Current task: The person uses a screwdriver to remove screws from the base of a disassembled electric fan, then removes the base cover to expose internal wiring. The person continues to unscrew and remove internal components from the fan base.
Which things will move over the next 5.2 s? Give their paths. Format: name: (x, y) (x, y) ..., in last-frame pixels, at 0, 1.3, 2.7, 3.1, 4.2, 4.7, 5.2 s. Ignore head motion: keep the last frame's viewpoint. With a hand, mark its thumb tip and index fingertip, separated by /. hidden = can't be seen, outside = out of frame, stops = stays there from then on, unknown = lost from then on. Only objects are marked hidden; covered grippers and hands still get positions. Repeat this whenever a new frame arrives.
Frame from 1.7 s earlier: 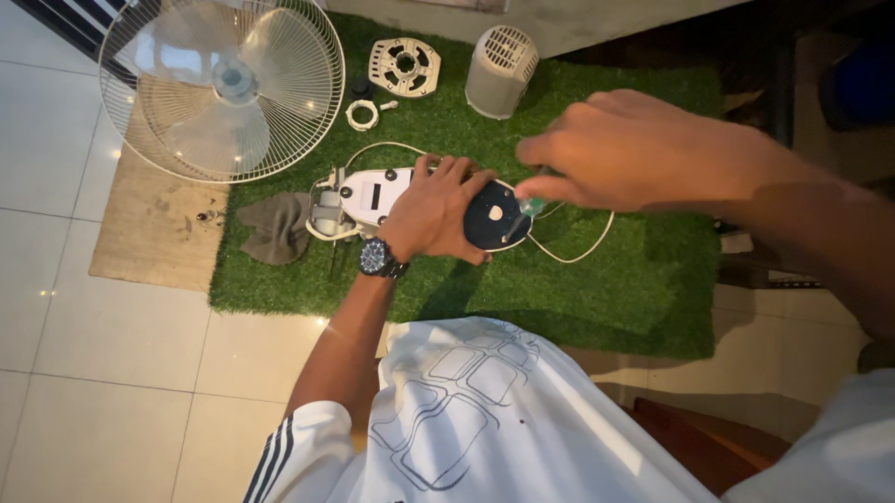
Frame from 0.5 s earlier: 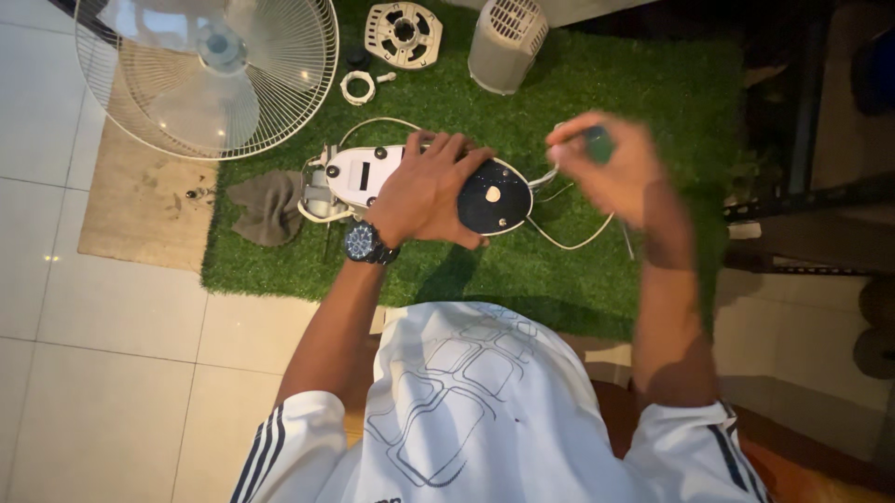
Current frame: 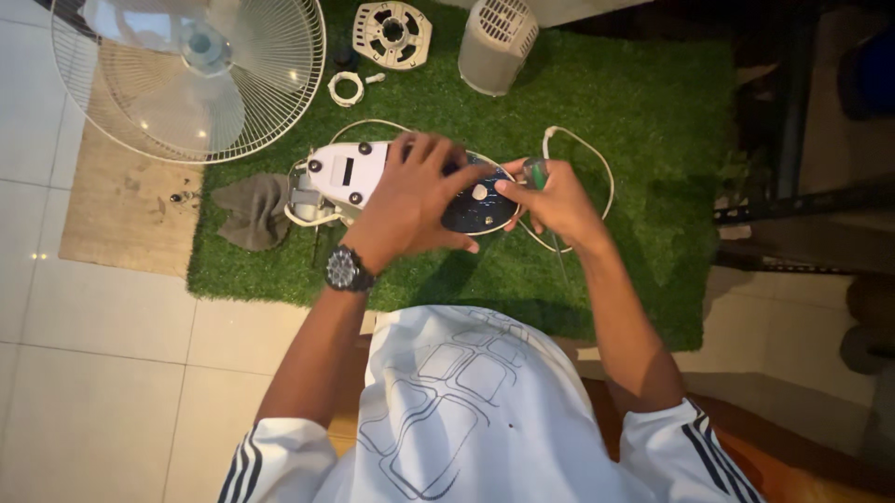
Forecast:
green-handled screwdriver: (544, 203) (546, 211) (507, 225) (483, 230) (489, 237) (499, 221) (671, 162)
white fan base with black cover and attached motor: (413, 187) (421, 185) (394, 209) (393, 212) (414, 222) (406, 211) (423, 211)
small metal screw: (488, 219) (443, 212) hidden hidden hidden hidden hidden
left hand: (465, 251)/(485, 170) (441, 223)/(435, 206) (402, 237)/(395, 231) (307, 232)/(295, 224) (181, 206)/(175, 196) (472, 288)/(476, 163) (467, 266)/(492, 170)
right hand: (500, 186)/(495, 176) (504, 190)/(501, 179) (467, 270)/(451, 158) (471, 270)/(443, 196) (471, 270)/(454, 197) (477, 255)/(476, 171) (657, 109)/(650, 149)

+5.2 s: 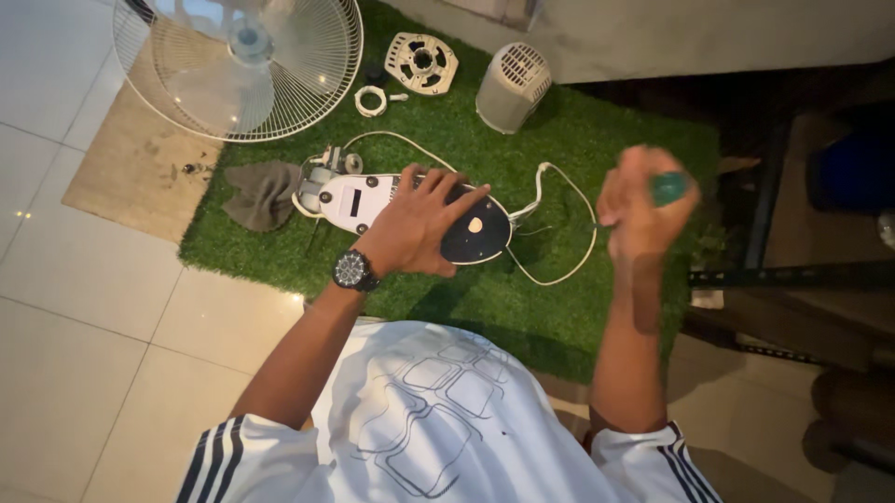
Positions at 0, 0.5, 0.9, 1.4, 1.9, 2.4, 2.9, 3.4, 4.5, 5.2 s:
green-handled screwdriver: (646, 198) (572, 169) (567, 165) (525, 166) (538, 168) (522, 157) (541, 157) (543, 157) (545, 155) (549, 162)
right hand: (638, 149)/(630, 184) (603, 116)/(577, 153) (594, 110)/(569, 153) (581, 123)/(561, 126) (602, 140)/(582, 130) (582, 126)/(556, 124) (617, 111)/(574, 101) (641, 117)/(577, 105) (604, 107)/(586, 96) (622, 126)/(597, 108)

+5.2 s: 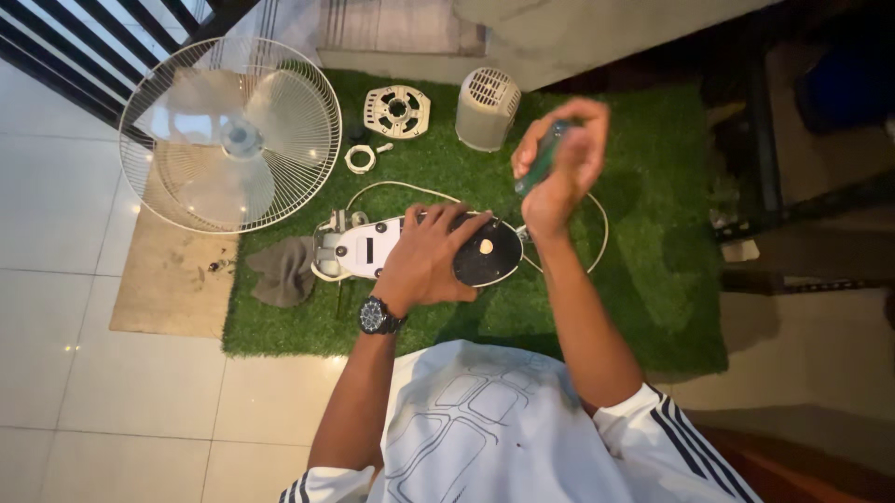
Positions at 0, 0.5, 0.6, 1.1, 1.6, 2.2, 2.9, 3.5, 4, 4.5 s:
green-handled screwdriver: (527, 182) (515, 187) (515, 192) (518, 192) (525, 189) (527, 177) (583, 170) (530, 248) (551, 238) (516, 269)
small metal screw: hidden hidden hidden (487, 215) (491, 216) (491, 219) (485, 199) (466, 224) (466, 226) hidden
left hand: (470, 295)/(487, 210) (469, 296)/(485, 213) (468, 295)/(484, 213) (470, 298)/(484, 215) (468, 297)/(489, 222) (469, 297)/(488, 223) (469, 300)/(486, 223) (492, 276)/(460, 214) (461, 232)/(458, 230) (440, 224)/(446, 219)
right hand: (582, 135)/(557, 125) (504, 138)/(525, 141) (489, 165)/(541, 154) (510, 178)/(533, 144) (531, 173)/(550, 147) (522, 181)/(535, 136) (626, 187)/(607, 153) (566, 260)/(550, 248) (579, 248)/(566, 238) (489, 306)/(498, 245)

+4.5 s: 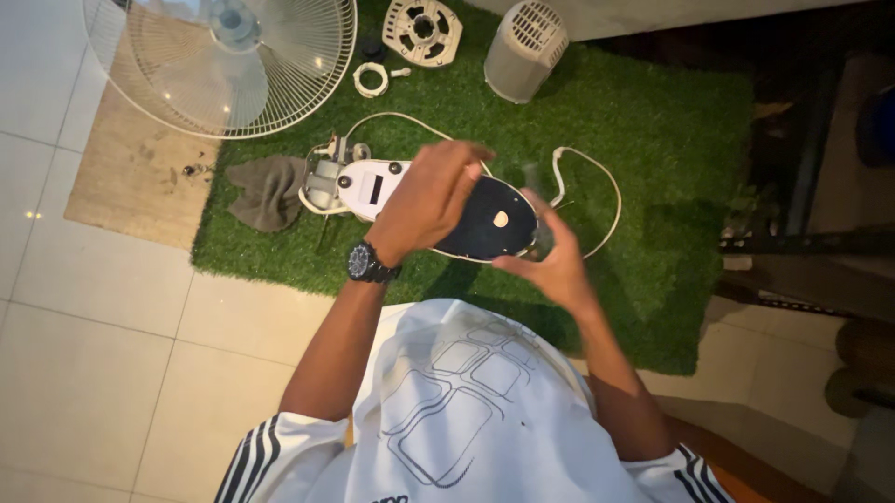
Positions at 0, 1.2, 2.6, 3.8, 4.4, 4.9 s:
green-handled screwdriver: (538, 231) (481, 228) (471, 240) (468, 258) (418, 188) (387, 168)
white fan base with black cover and attached motor: (438, 205) (423, 211) (435, 210) (423, 226) (416, 215) (413, 215)
left hand: (475, 166)/(480, 160) (328, 149)/(341, 162) (264, 253)/(253, 236) (373, 251)/(390, 178) (373, 237)/(385, 172) (372, 239)/(385, 173)
right hand: (501, 264)/(524, 200) (450, 275)/(484, 183) (459, 274)/(469, 200) (447, 292)/(464, 218) (436, 214)/(442, 182) (410, 184)/(406, 158)

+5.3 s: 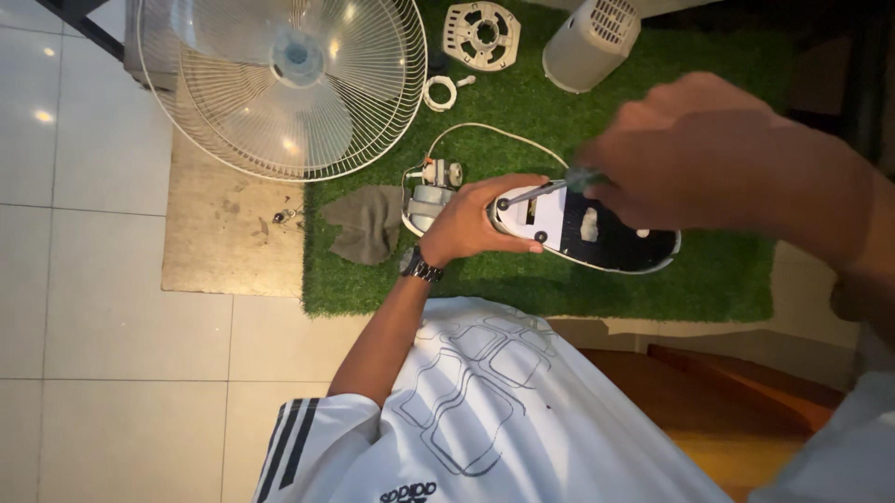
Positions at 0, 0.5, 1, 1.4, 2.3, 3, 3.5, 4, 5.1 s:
green-handled screwdriver: (573, 180) (570, 169) (561, 169) (560, 157) (557, 126) (525, 145) (539, 148) (546, 147) (539, 140)
white fan base with black cover and attached motor: (583, 224) (585, 223) (586, 224) (585, 232) (587, 203) (589, 210) (589, 216) (591, 214) (589, 207)
left hand: (536, 253)/(542, 181) (535, 252)/(540, 180) (535, 252)/(538, 180) (532, 250)/(533, 187) (522, 238)/(513, 179) (530, 242)/(518, 197) (532, 246)/(530, 176) (530, 245)/(525, 169) (528, 239)/(522, 164)
right hand: (607, 194)/(627, 184) (598, 181)/(601, 159) (589, 179)/(572, 154) (551, 182)/(565, 173) (518, 107)/(527, 152) (557, 126)/(487, 118) (609, 99)/(531, 83) (611, 90)/(563, 61) (625, 73)/(545, 64)

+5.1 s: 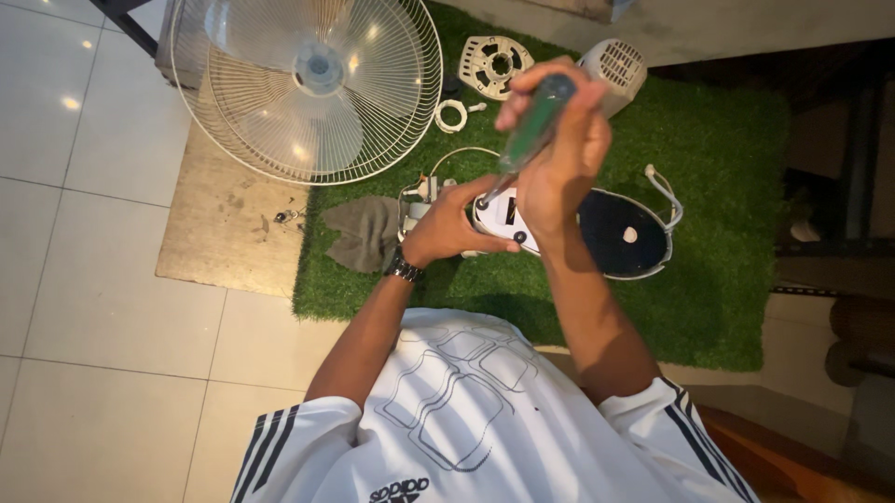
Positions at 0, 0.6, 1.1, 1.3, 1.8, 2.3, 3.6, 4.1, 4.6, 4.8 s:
green-handled screwdriver: (517, 151) (528, 154) (526, 151) (525, 148) (526, 148) (533, 147) (526, 139) (526, 123) (528, 106) (543, 101)
round black rubber foot with screw: (481, 204) (481, 204) (481, 204) (481, 204) (481, 204) (481, 204) (481, 204) (481, 204) (493, 202) (503, 193)
right hand: (593, 95)/(527, 84) (619, 123)/(548, 72) (564, 105)/(552, 69) (597, 80)/(529, 49) (585, 114)/(545, 68) (560, 110)/(566, 67) (609, 96)/(540, 55) (589, 60)/(532, 20) (589, 40)/(527, 23) (610, 13)/(536, 57)

